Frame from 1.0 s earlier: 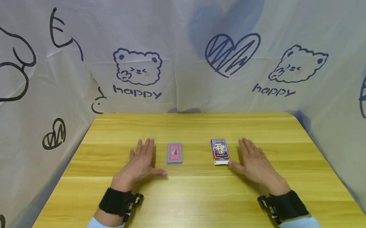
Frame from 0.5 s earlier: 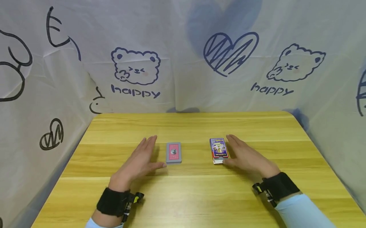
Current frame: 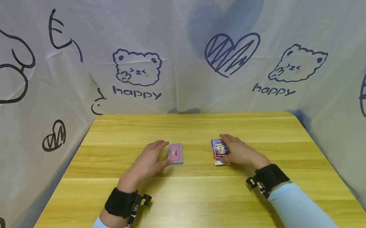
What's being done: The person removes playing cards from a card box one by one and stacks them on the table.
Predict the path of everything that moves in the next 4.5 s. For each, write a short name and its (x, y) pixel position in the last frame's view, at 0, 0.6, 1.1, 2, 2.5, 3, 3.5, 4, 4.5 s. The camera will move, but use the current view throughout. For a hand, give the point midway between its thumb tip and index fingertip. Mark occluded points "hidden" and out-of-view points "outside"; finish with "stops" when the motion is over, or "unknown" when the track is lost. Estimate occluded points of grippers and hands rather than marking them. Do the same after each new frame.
purple playing card box: (220, 151) (220, 152) (222, 152) (222, 153) (211, 153) (200, 155) (196, 153) (198, 154) (202, 148)
left hand: (169, 150) (168, 150) (168, 150) (168, 148) (181, 150) (193, 153) (189, 147) (189, 147) (183, 146)
right hand: (217, 145) (218, 146) (218, 147) (218, 147) (209, 148) (198, 151) (204, 140) (199, 144) (205, 141)

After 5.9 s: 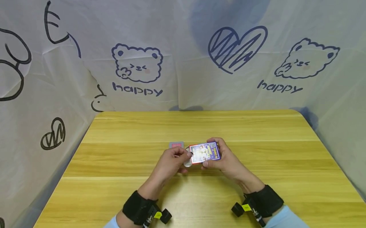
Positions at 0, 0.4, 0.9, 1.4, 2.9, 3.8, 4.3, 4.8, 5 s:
purple playing card box: (204, 153) (204, 154) (204, 152) (206, 150) (211, 144) stops
red-backed playing card: hidden hidden (188, 154) (189, 151) (167, 144) (176, 149) stops
left hand: (189, 154) (189, 154) (187, 152) (187, 152) (160, 134) (171, 136) (171, 139) stops
right hand: (202, 149) (202, 150) (203, 149) (204, 147) (211, 142) stops

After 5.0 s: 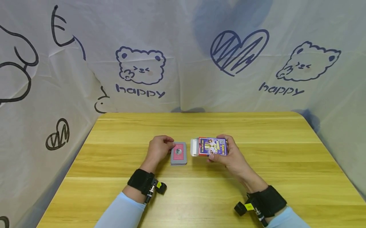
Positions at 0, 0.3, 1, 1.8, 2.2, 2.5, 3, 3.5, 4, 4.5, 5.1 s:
purple playing card box: (212, 146) (212, 146) (211, 147) (208, 151) (208, 152) (208, 153) (208, 154) (208, 153) (208, 152) (209, 150) (210, 148)
red-backed playing card: hidden hidden hidden hidden hidden hidden hidden (193, 153) (192, 151) (193, 148) (187, 142)
left hand: (173, 141) (174, 141) (177, 140) (189, 150) (189, 150) (191, 153) (191, 155) (191, 153) (189, 151) (185, 146) (176, 140)
right hand: (211, 145) (211, 145) (211, 145) (207, 149) (206, 151) (206, 152) (205, 152) (205, 151) (206, 150) (207, 149) (209, 147)

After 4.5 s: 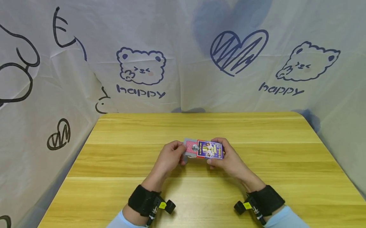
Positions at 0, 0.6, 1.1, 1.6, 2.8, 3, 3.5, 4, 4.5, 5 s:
red-backed playing card: (193, 148) (188, 142) (174, 137) (176, 146) (179, 148) (179, 145) (179, 150) (179, 152) (179, 152) (181, 157)
left hand: (185, 146) (176, 140) (164, 131) (168, 133) (173, 135) (172, 134) (173, 138) (173, 141) (173, 141) (173, 136)

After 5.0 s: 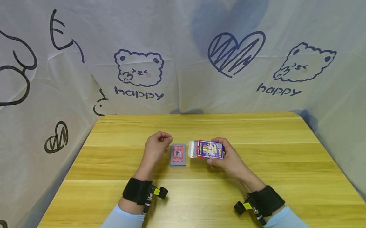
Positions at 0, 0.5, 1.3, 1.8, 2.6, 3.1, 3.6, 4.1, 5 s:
red-backed playing card: hidden hidden hidden (193, 152) (192, 148) (190, 149) (189, 149) (180, 141) (177, 145)
left hand: (172, 137) (191, 148) (190, 153) (188, 150) (184, 146) (183, 143) (181, 141) (170, 136) (169, 147)

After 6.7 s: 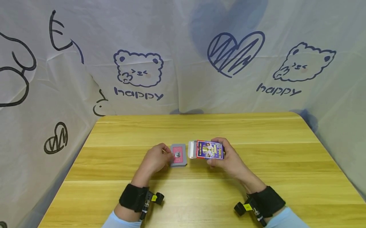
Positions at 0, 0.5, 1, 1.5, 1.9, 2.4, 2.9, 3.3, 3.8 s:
red-backed playing card: hidden hidden hidden (190, 155) (190, 154) (190, 153) (191, 150) (189, 148) (172, 140)
left hand: (172, 153) (187, 149) (188, 153) (187, 153) (184, 149) (181, 145) (184, 149) (180, 147) (167, 135)

